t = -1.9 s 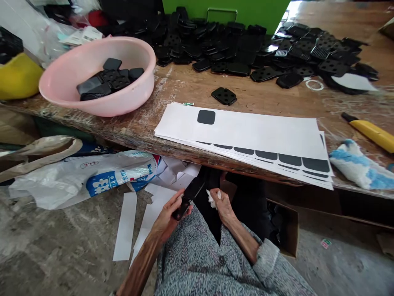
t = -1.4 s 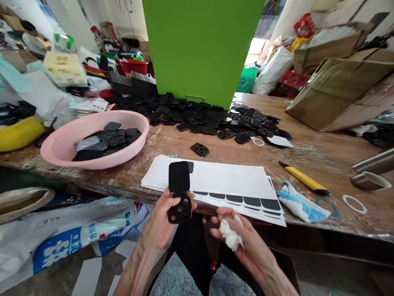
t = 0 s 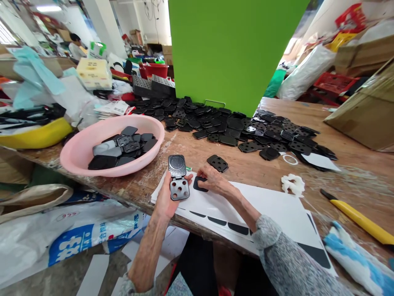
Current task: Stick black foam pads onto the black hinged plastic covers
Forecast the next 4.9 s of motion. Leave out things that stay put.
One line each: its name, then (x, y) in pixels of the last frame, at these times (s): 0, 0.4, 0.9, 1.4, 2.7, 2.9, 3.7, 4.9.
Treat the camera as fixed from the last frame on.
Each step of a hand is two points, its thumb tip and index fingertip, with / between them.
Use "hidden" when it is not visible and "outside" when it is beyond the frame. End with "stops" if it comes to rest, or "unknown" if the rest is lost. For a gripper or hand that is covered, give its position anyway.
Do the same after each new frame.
black hinged plastic cover: (179, 178) (179, 177) (178, 178) (180, 178) (229, 215) (230, 216) (232, 220) (229, 220)
black foam pad: (201, 184) (200, 184) (200, 184) (199, 185) (264, 258) (253, 253) (234, 246) (229, 242)
left hand: (171, 172)/(182, 170) (171, 171)/(184, 171) (171, 171)/(183, 171) (173, 171)/(184, 172) (217, 202)/(237, 213) (220, 204)/(239, 213) (219, 207)/(237, 216) (217, 207)/(233, 214)
right hand: (201, 182)/(198, 179) (200, 181)/(196, 176) (202, 181)/(198, 179) (201, 178)/(195, 179) (286, 272)/(283, 273) (276, 260)/(273, 274) (250, 247)/(253, 263) (243, 245)/(246, 257)

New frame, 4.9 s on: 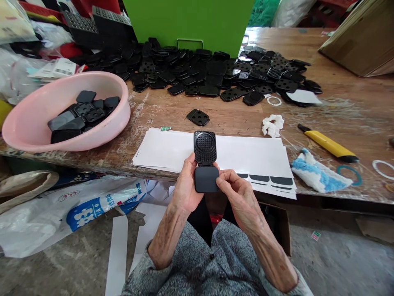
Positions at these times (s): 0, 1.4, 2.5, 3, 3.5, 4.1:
black hinged plastic cover: (206, 163) (201, 160) (211, 165) (208, 163) (195, 171) (183, 160)
black foam pad: (207, 179) (205, 177) (205, 185) (197, 179) (193, 191) (194, 175)
left hand: (195, 154)/(209, 156) (187, 152)/(205, 153) (200, 184)/(203, 166) (184, 175)/(197, 177) unknown
right hand: (217, 178)/(221, 186) (216, 180)/(214, 178) (219, 157)/(216, 157) (217, 159)/(215, 159) (204, 158)/(200, 160) (210, 174)/(201, 174)

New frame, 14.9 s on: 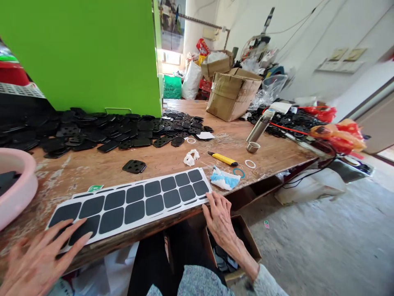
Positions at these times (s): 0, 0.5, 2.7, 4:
bunch of black plastic covers: hidden hidden (128, 135) (130, 152)
right hand: (205, 205)/(204, 194) (223, 181)/(219, 176) (169, 138)/(168, 137) (140, 141)/(138, 141)

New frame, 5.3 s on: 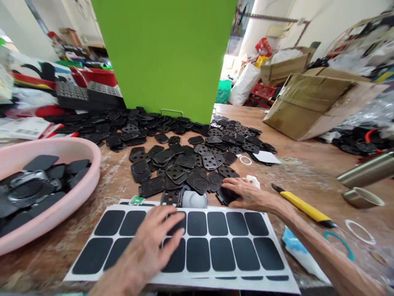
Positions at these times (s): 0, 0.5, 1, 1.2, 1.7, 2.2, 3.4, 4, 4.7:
black hinged plastic cover: (227, 195) (227, 207) outside outside outside outside outside outside outside
right hand: (231, 203)/(219, 189) (227, 212)/(222, 193) outside outside outside outside outside outside outside

